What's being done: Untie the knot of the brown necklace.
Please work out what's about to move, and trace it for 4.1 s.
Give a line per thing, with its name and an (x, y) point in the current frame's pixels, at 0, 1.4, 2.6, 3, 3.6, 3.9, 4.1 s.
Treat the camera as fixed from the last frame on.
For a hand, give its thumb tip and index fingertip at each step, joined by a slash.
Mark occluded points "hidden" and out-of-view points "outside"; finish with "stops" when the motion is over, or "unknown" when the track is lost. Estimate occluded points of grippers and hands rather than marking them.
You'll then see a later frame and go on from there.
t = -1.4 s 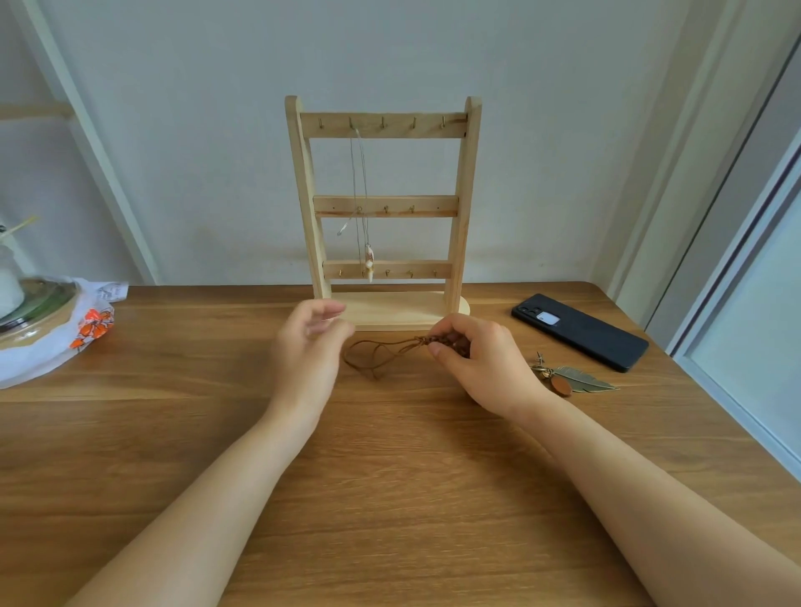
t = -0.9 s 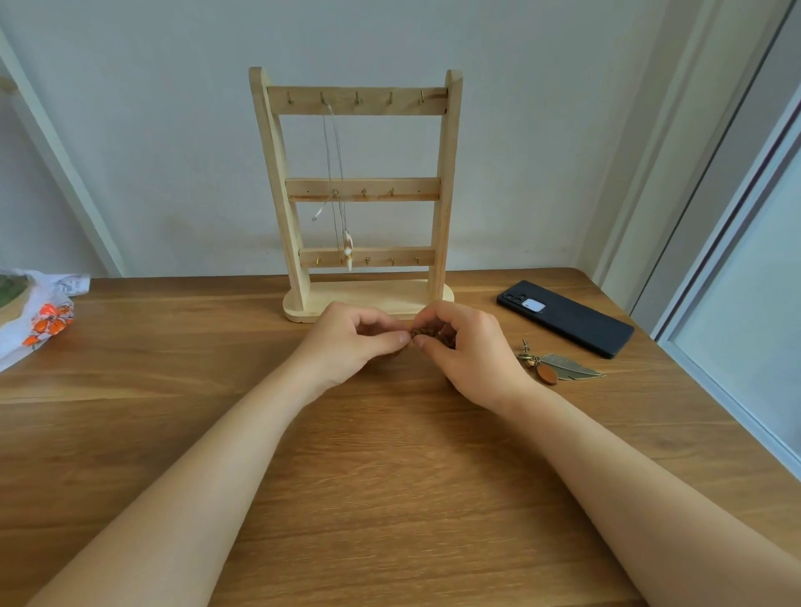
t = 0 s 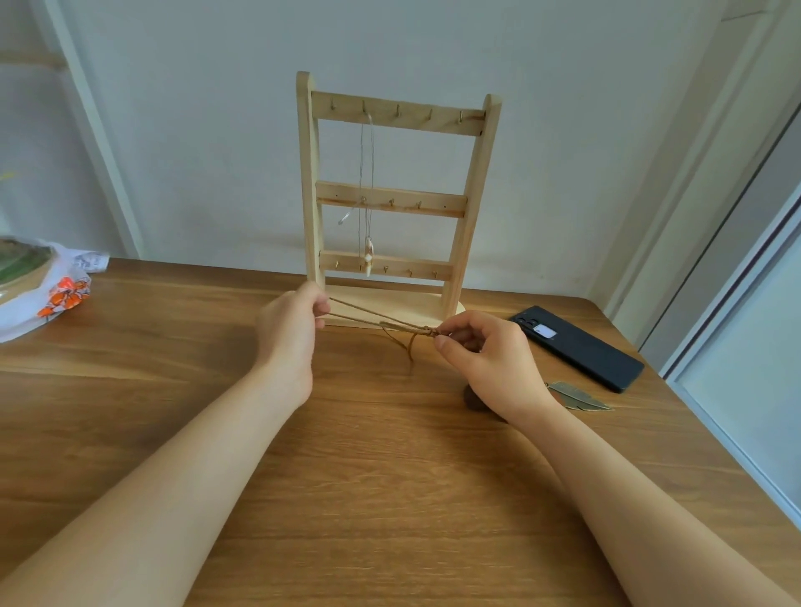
left hand: (318, 298)/(329, 300) (395, 343)/(395, 352) (410, 324)/(418, 324) (413, 333)/(422, 334) (417, 347)/(423, 346) (395, 326)/(410, 336) (400, 346)/(403, 352)
right hand: (442, 338)/(438, 333) (438, 335)/(432, 325) (436, 333)/(431, 318) (437, 333)/(431, 319) (432, 338)/(425, 325) stops

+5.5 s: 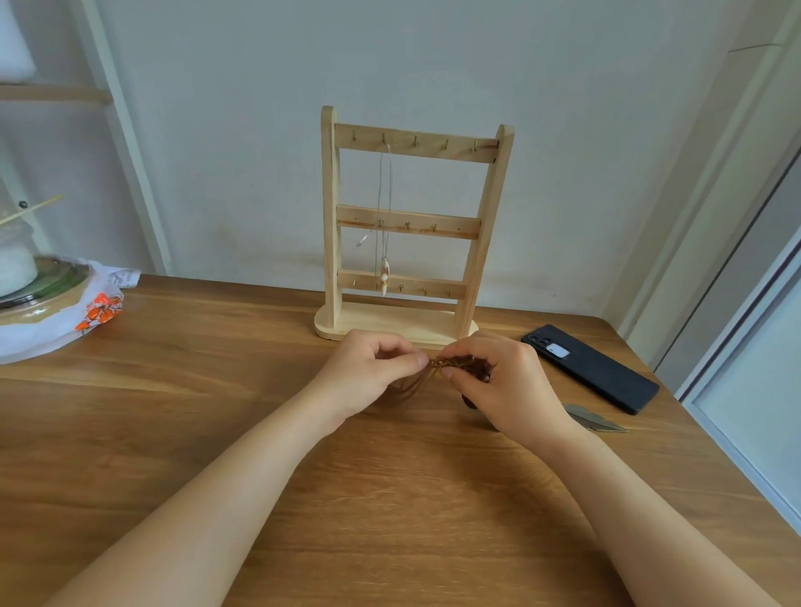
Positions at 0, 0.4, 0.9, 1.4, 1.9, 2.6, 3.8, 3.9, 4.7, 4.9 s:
brown cord necklace with round dark pendant: (434, 364) (432, 368) (432, 362) (444, 341) (494, 351) (440, 346) (430, 363) (432, 360) (422, 354) (405, 347)
left hand: (423, 352)/(430, 356) (420, 370)/(425, 378) (357, 333)/(353, 334) (332, 304)/(323, 297) (473, 371)/(485, 360) (437, 349)/(454, 349) (424, 357)/(437, 358) (421, 356)/(433, 354) (407, 350)/(419, 350) (384, 346)/(395, 344)
right hand: (444, 368)/(436, 353) (439, 368)/(432, 355) (450, 365)/(444, 357) (464, 339)/(455, 348) (476, 323)/(475, 331) (471, 315)/(461, 328) (445, 364)/(443, 362) (454, 356)/(454, 360) (464, 333)/(456, 355) (549, 282)/(550, 309)

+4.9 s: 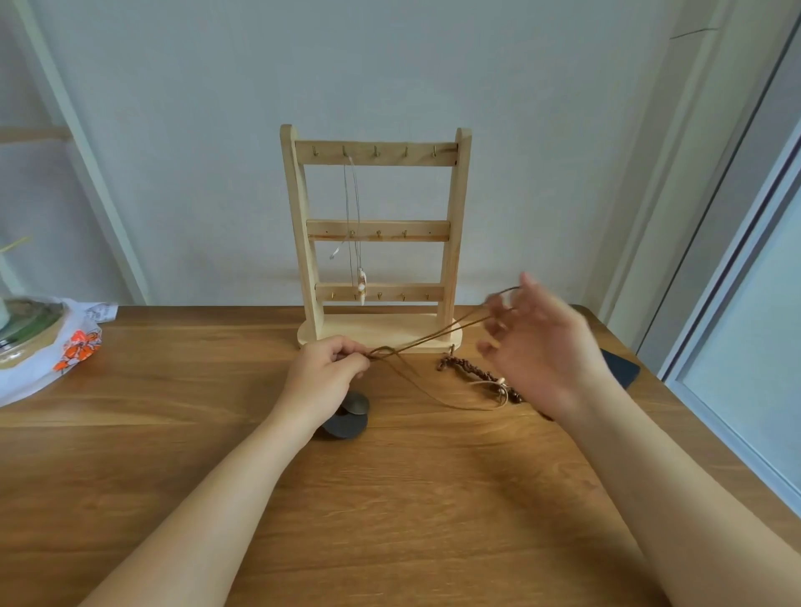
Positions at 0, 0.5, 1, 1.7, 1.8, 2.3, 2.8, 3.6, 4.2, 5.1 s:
brown cord necklace with round dark pendant: (386, 354) (396, 358) (415, 369) (412, 376) (417, 374) (416, 374) (420, 387) (415, 375) (415, 368) (412, 376)
left hand: (367, 355)/(377, 352) (390, 359)/(399, 351) (408, 372)/(416, 354) (406, 376)/(414, 376) (409, 374)/(415, 377) (408, 373)/(414, 379) (416, 381)/(424, 389) (402, 383)/(407, 366) (400, 375)/(408, 369) (400, 365)/(407, 383)
right hand: (518, 279)/(521, 305) (475, 320)/(472, 330) (428, 367)/(416, 356) (420, 376)/(416, 365) (429, 361)/(425, 361) (435, 350)/(431, 352) (434, 382)/(431, 380) (575, 296)/(574, 293) (451, 345)/(450, 348) (441, 351)/(436, 357)

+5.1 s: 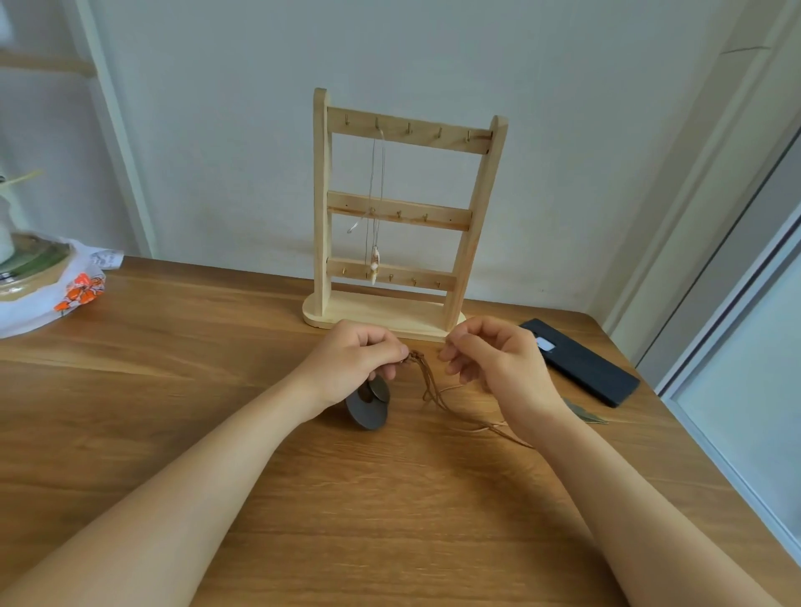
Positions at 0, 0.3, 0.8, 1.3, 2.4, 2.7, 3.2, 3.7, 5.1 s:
brown cord necklace with round dark pendant: (417, 360) (421, 365) (411, 351) (415, 360) (419, 325) (406, 279) (395, 278) (405, 326) (392, 354)
left hand: (406, 348)/(411, 366) (409, 351)/(410, 370) (394, 345)/(398, 364) (398, 349)/(406, 368) (386, 318)/(391, 327) (392, 250)/(394, 260) (384, 274)/(381, 285) (394, 332)/(386, 344) (382, 331)/(375, 346)
right hand: (448, 339)/(443, 344) (433, 357)/(430, 358) (430, 352)/(428, 343) (434, 354)/(430, 359) (535, 297)/(540, 328) (464, 285)/(466, 288) (442, 299)/(425, 300) (448, 338)/(433, 331) (473, 312)/(465, 326)

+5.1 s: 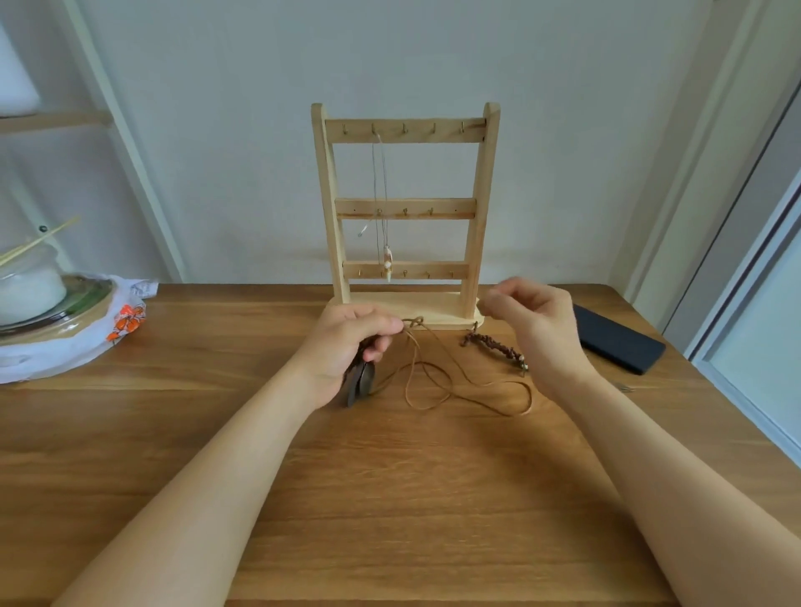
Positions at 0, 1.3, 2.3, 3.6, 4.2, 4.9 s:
brown cord necklace with round dark pendant: (413, 345) (417, 341) (426, 339) (433, 335) (434, 309) (431, 335)
left hand: (401, 325)/(396, 340) (403, 337)/(400, 353) (401, 333)/(410, 336) (405, 322)/(413, 337) (427, 324)/(435, 317) (413, 314)/(414, 344)
right hand: (486, 296)/(479, 310) (463, 307)/(465, 317) (459, 318)/(460, 318) (451, 308)/(454, 330) (464, 282)/(451, 304) (438, 328)/(435, 316)

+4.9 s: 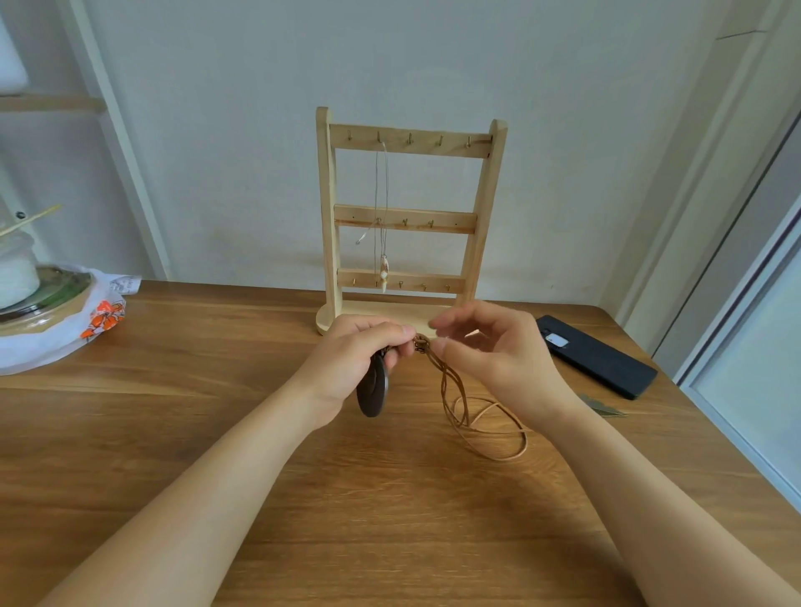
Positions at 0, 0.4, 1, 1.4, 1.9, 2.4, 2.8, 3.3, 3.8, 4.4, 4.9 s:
brown cord necklace with round dark pendant: (428, 352) (428, 358) (423, 353) (420, 364) (428, 358) (432, 366) (432, 356) (428, 360) (413, 322) (386, 321) (409, 351)
left hand: (411, 329)/(410, 360) (417, 340)/(418, 355) (420, 337)/(415, 352) (419, 341)/(415, 342) (421, 335)/(413, 364) (422, 350)/(423, 360) (415, 348)/(420, 351) (408, 341)/(414, 346) (351, 307)/(360, 308) (308, 280)/(327, 293) (405, 314)/(417, 324)
right hand: (435, 344)/(433, 332) (434, 346)/(425, 358) (429, 346)/(428, 348) (427, 352)/(422, 351) (436, 353)/(431, 355) (430, 353)/(430, 359) (436, 348)/(441, 355) (439, 360)/(443, 368) (487, 312)/(510, 324) (488, 326)/(503, 342) (422, 346)/(421, 317)

